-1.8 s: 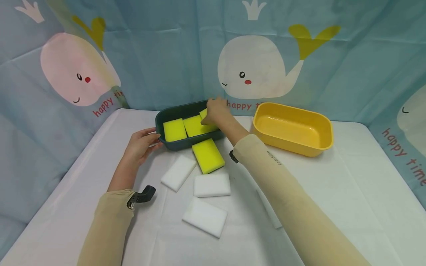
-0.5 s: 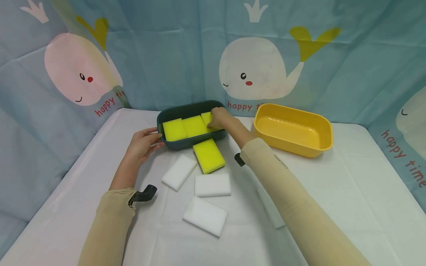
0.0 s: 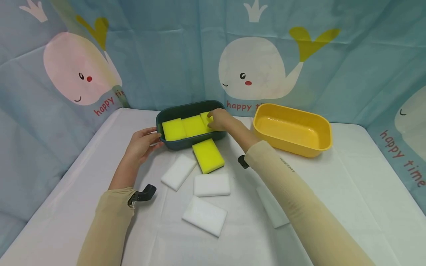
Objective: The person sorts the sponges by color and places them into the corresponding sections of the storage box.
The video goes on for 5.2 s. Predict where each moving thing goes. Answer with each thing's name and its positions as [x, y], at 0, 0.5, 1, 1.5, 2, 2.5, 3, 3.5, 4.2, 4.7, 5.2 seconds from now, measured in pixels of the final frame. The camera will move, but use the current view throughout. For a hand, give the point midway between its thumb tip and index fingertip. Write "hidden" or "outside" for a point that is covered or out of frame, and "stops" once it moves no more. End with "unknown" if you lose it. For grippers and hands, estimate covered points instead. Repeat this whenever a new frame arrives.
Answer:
right hand: [203, 121] [203, 122] [202, 120] [203, 121] [204, 125] [204, 131] [203, 142] [201, 152] [201, 157] [205, 155] [206, 154]

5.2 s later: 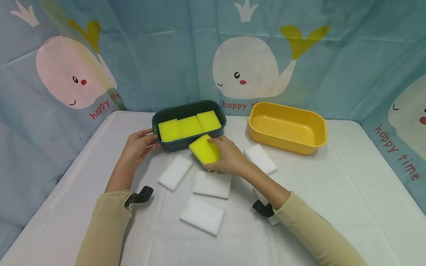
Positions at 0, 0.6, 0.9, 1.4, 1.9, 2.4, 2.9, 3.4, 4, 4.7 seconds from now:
yellow scouring sponge: [206, 151] [211, 150] [210, 151] [208, 147] [205, 141] [202, 132] [199, 122] [195, 117] [192, 115] [188, 121]
right hand: [202, 154] [210, 153] [209, 155] [207, 149] [204, 144] [201, 133] [196, 124] [192, 119] [188, 114] [185, 122]

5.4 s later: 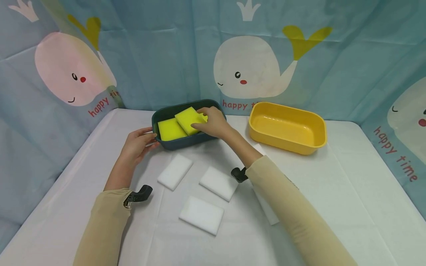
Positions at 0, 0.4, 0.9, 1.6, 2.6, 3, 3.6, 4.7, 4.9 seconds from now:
left hand: [149, 131] [148, 130] [149, 130] [149, 130] [149, 130] [148, 130] [149, 131] [142, 127] [141, 124]
right hand: [190, 118] [198, 119] [206, 119] [225, 123] [258, 127] [270, 128] [295, 126] [329, 124] [329, 126]

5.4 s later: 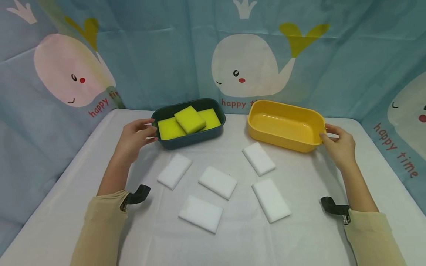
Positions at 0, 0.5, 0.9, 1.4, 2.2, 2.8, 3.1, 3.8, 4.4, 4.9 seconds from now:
white foam sponge: [174, 171] [174, 171] [174, 171] [174, 171] [176, 170] [177, 170] [178, 169] [180, 162] [192, 156] [202, 149]
left hand: [148, 123] [155, 124] [163, 130] [167, 148] [173, 165] [174, 168] [174, 168] [177, 161] [188, 154] [198, 147]

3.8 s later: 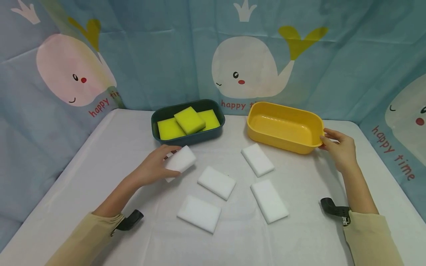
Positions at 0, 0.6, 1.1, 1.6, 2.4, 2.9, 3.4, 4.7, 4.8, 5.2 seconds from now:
white foam sponge: [180, 163] [192, 156] [201, 149] [211, 142] [231, 135] [244, 126] [258, 122] [270, 113] [267, 126] [267, 126]
left hand: [176, 161] [187, 154] [197, 148] [207, 141] [226, 133] [240, 125] [255, 123] [268, 118] [267, 119] [265, 113]

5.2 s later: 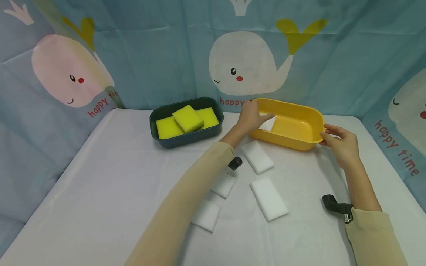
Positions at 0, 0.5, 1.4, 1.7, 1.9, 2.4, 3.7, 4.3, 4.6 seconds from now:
white foam sponge: [206, 215] [206, 215] [206, 215] [206, 215] [206, 215] [206, 215] [206, 215] [193, 219] [194, 217]
left hand: [264, 110] [263, 108] [248, 115] [238, 120] [232, 126] [219, 142] [203, 205] [198, 216] [199, 213]

